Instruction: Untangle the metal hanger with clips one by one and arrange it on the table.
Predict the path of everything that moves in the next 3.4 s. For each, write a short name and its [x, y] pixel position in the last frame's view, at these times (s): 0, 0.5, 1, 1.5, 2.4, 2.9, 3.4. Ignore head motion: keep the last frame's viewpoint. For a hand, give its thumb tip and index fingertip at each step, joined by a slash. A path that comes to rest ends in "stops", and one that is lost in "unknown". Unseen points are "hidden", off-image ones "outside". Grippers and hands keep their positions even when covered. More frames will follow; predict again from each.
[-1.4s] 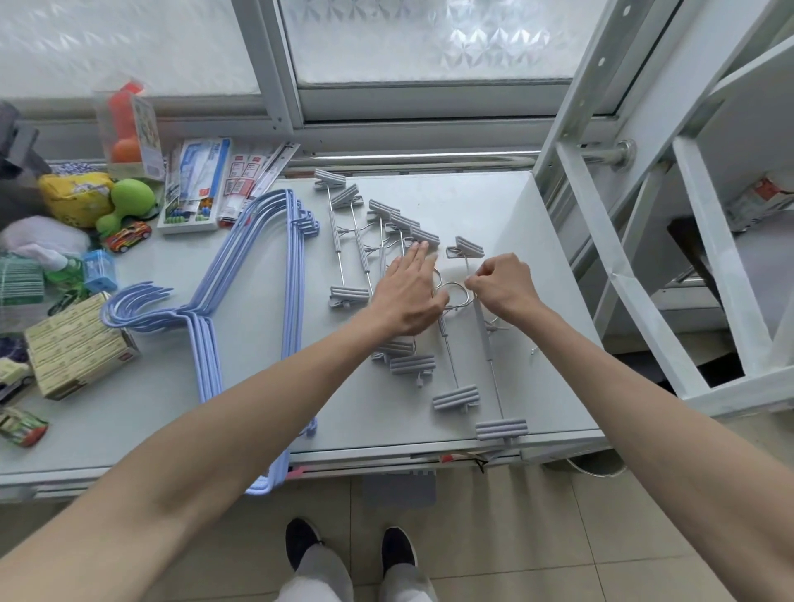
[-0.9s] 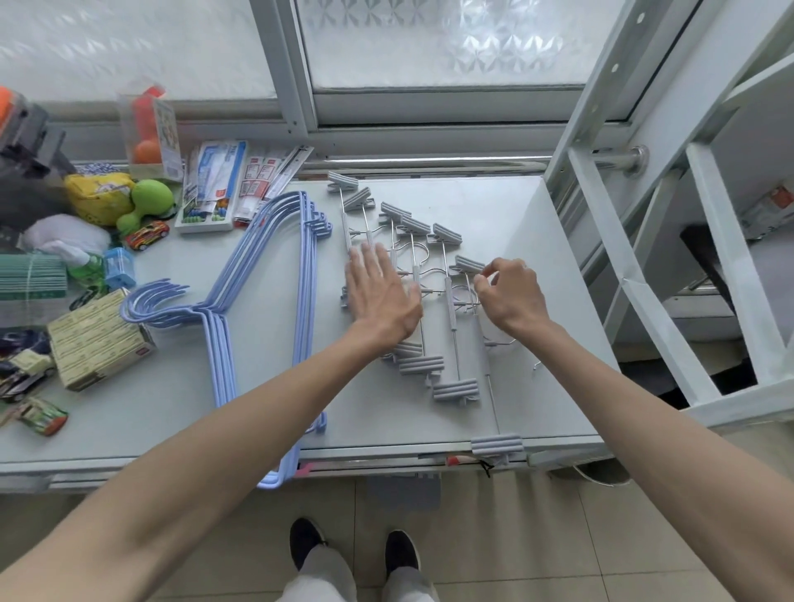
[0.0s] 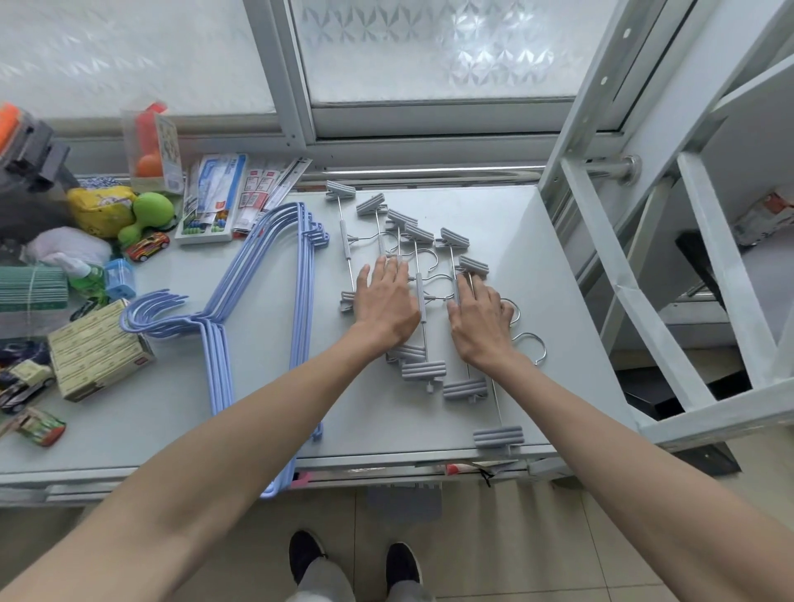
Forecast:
metal hanger with gray clips: [485, 348] [484, 344] [485, 342] [485, 330] [487, 332] [494, 336] [494, 336]
metal hanger with gray clips: [346, 245] [357, 248] stops
left hand: [408, 292]/[401, 256] [361, 292]/[351, 261] [395, 280]/[368, 250] [438, 297]/[433, 263] [467, 325]/[466, 285] [431, 309]/[444, 281] [435, 303]/[457, 281]
right hand: [452, 299]/[461, 273] [452, 297]/[461, 270] [452, 298]/[459, 268] [450, 283]/[462, 263] [471, 290]/[467, 280] [483, 290]/[477, 280] [486, 282]/[483, 268]

